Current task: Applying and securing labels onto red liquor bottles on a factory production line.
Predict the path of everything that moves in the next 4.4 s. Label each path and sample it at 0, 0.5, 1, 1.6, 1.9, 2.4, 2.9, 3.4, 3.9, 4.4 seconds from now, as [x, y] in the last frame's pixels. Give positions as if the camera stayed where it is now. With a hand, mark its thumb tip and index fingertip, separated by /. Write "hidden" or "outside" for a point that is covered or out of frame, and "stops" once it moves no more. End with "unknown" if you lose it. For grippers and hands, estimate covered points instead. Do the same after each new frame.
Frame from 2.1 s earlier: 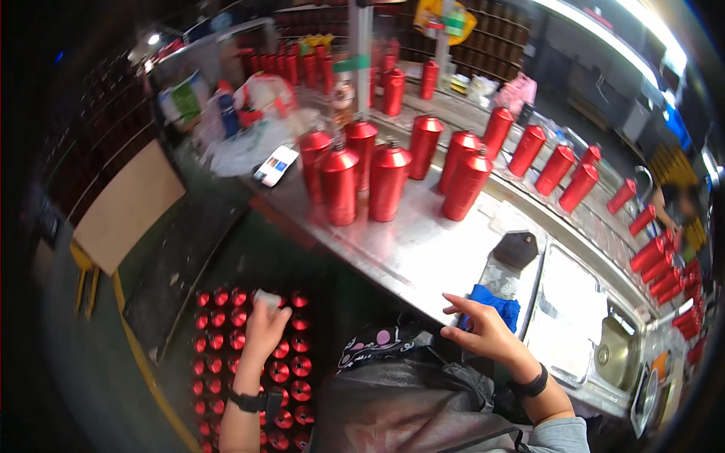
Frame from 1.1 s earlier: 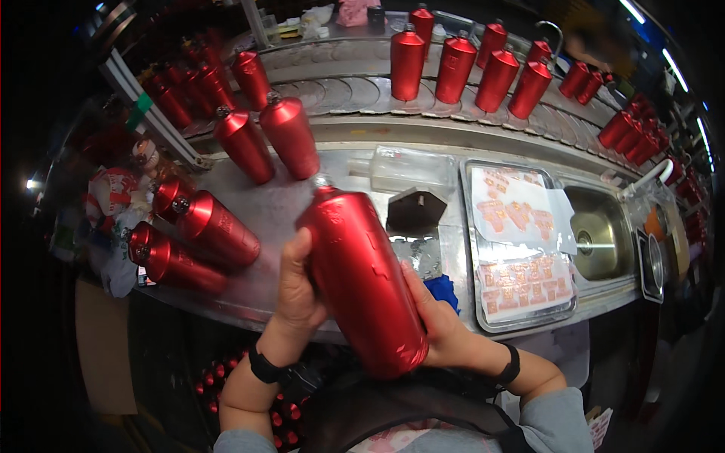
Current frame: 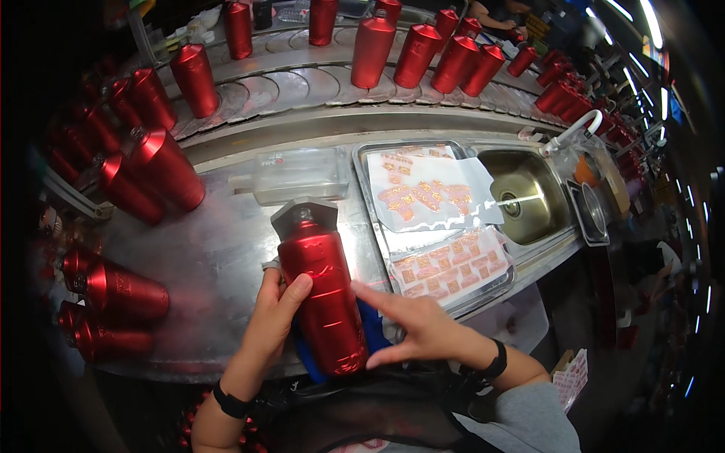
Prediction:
red liquor bottle: [324, 297] [329, 294] [335, 292] [322, 296] [316, 300] [302, 295] [294, 287] [302, 288] [295, 282] [299, 281]
large gold-lettered decal: [458, 197] [458, 197] [476, 192] [501, 197] [403, 271] [298, 273] [297, 268] [301, 267] stops
small blue squeegee: hidden [484, 242] [496, 215] [517, 220] [478, 285] [363, 274] [354, 270] [354, 274] [377, 304] [369, 315]
left hand: [310, 279]/[305, 259] [326, 305]/[296, 263] [329, 305]/[301, 266] [327, 303]/[286, 257] [315, 302]/[281, 251] [311, 292]/[279, 249] [303, 285]/[278, 252] [308, 285]/[291, 264] [281, 283]/[277, 252] [299, 294]/[281, 255]
right hand: [369, 361]/[359, 284] [483, 211]/[479, 204] [491, 186]/[497, 192] [512, 187]/[518, 190] [446, 253]/[454, 245] [315, 247]/[318, 232] [303, 238]/[315, 235] [304, 238]/[318, 234] [337, 265]/[344, 254] [326, 286]/[342, 256]

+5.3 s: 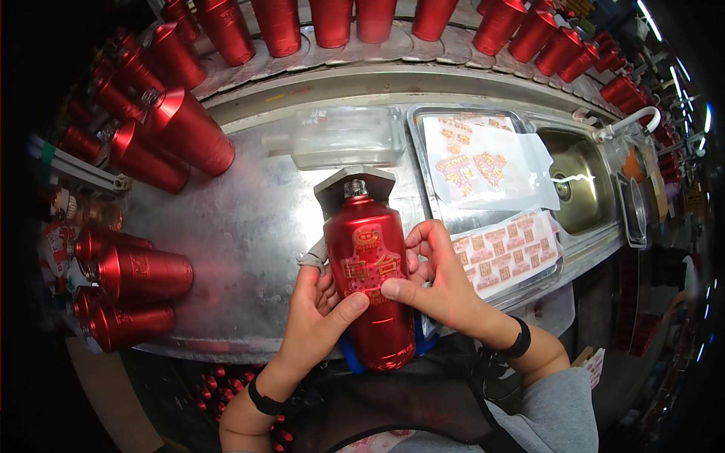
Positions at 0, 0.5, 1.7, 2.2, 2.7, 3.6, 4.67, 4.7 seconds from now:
left hand: [365, 295]/[337, 243] [364, 295]/[338, 244] [371, 300]/[341, 245] [364, 286]/[337, 238] [355, 237]/[334, 204] [364, 224]/[342, 201] [362, 268]/[336, 221] [360, 270]/[336, 223]
right hand: [384, 285]/[408, 245] [381, 291]/[408, 244] [383, 244]/[410, 220] [377, 233]/[406, 215] [375, 242]/[405, 214] [376, 229]/[407, 214] [384, 263]/[406, 223] [386, 264]/[407, 223]

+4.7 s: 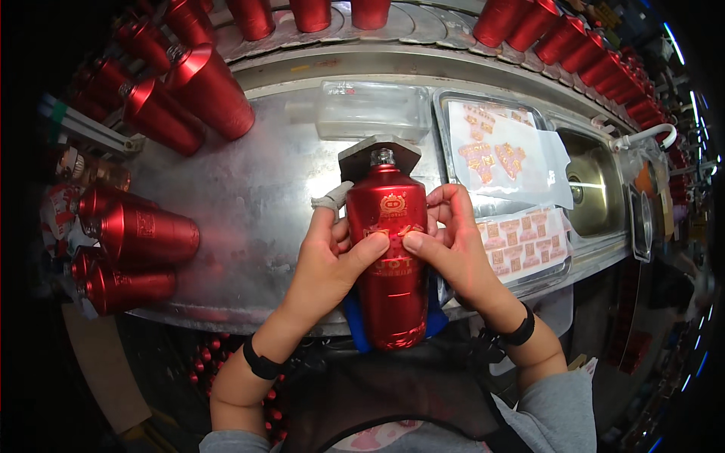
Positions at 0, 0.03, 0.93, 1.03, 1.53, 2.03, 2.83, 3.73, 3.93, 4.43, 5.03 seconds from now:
small blue squeegee: hidden hidden [452, 301] [457, 293] [451, 301] [445, 286] [465, 214] [431, 203] [406, 253] [461, 259] [465, 238]
left hand: [382, 238]/[357, 191] [380, 239]/[356, 192] [382, 262]/[356, 206] [381, 260]/[355, 206] [378, 258]/[357, 208] [371, 235]/[351, 192] [388, 273]/[358, 219] [385, 273]/[358, 215] [380, 269]/[355, 217] stops
right hand: [404, 236]/[427, 199] [406, 236]/[428, 199] [424, 249]/[428, 213] [432, 243]/[428, 215] [423, 251]/[423, 217] [415, 224]/[418, 205] [470, 199]/[471, 183] [426, 208]/[435, 182] [420, 282]/[417, 273] [456, 239]/[473, 233] [461, 218]/[479, 215]

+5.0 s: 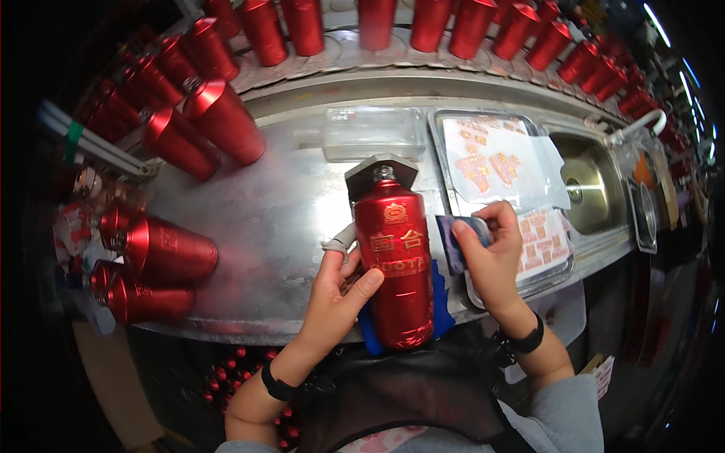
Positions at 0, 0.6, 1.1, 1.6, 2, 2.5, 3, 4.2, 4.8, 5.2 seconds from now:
large gold-lettered decal: [397, 241] [411, 238] [402, 241] [398, 241] [398, 242] [401, 236] [398, 239] [395, 241] [380, 247] [379, 246]
small blue squeegee: [462, 241] [387, 272] [410, 274] [452, 242] [441, 287] [448, 287] [445, 287] [400, 332] [451, 243] [548, 261]
left hand: [380, 271]/[362, 225] [360, 265]/[357, 229] [379, 258]/[365, 226] [389, 279]/[385, 237] [377, 296]/[376, 257] [414, 277]/[416, 243] [393, 247]/[383, 211] [359, 253]/[343, 215] [366, 258]/[344, 216] [357, 264]/[349, 226]
right hand: [457, 222]/[473, 219] [402, 302]/[387, 290] [423, 297]/[414, 284] [454, 225]/[460, 216] [418, 237]/[432, 229] [432, 240]/[430, 236] [428, 244]/[429, 236] [411, 340]/[404, 329] [445, 237]/[455, 224] [541, 232]/[557, 225]

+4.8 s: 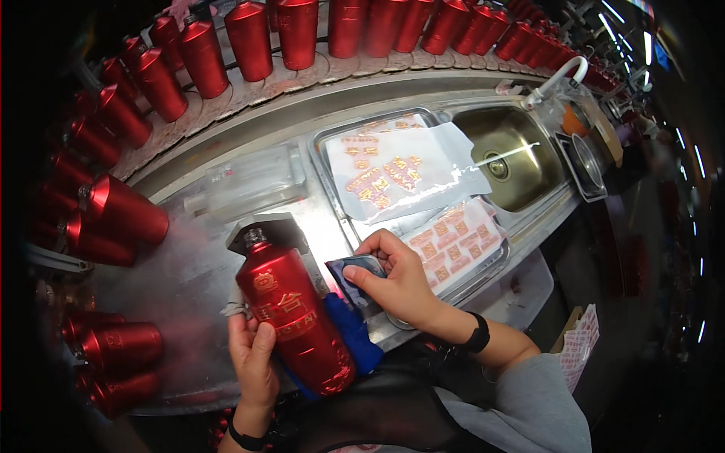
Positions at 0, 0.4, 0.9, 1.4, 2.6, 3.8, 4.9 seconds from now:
red liquor bottle: [293, 317] [296, 320] [294, 316] [295, 317] [295, 319] [289, 332] [290, 330]
small square gold decal: hidden hidden hidden [480, 200] [482, 209] [331, 369] [320, 357]
small blue squeegee: [356, 277] [481, 256] [490, 236] [492, 232] [507, 228] hidden hidden
left hand: [266, 322]/[243, 280] [260, 330]/[249, 290] [262, 332]/[250, 293] [263, 330]/[252, 290] [261, 330]/[252, 291] [306, 373]/[286, 340] [313, 374]/[250, 324]
right hand: [347, 274]/[356, 257] [465, 229]/[483, 215] [482, 210]/[495, 205] [487, 200]/[496, 203] [492, 204]/[512, 208] [354, 373]/[353, 365] [352, 355]/[350, 340]

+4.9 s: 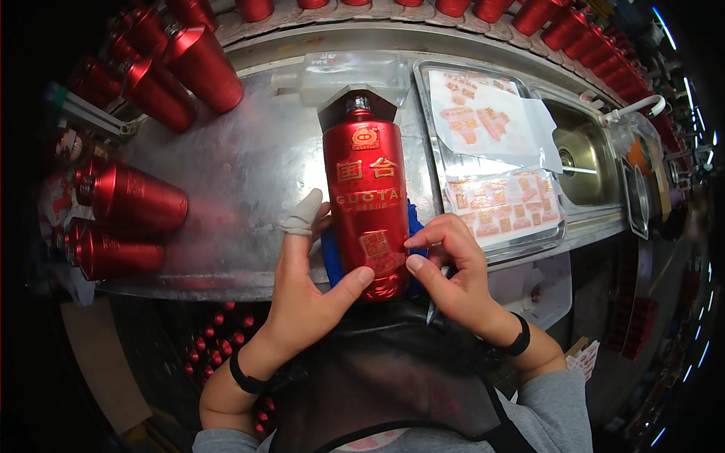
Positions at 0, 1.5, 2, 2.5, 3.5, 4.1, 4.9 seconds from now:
right hand: [411, 260]/[416, 242] [376, 245]/[412, 218] [379, 236]/[409, 216] [384, 265]/[415, 224] [371, 242]/[415, 220] [379, 236]/[415, 223] [383, 233]/[412, 219]

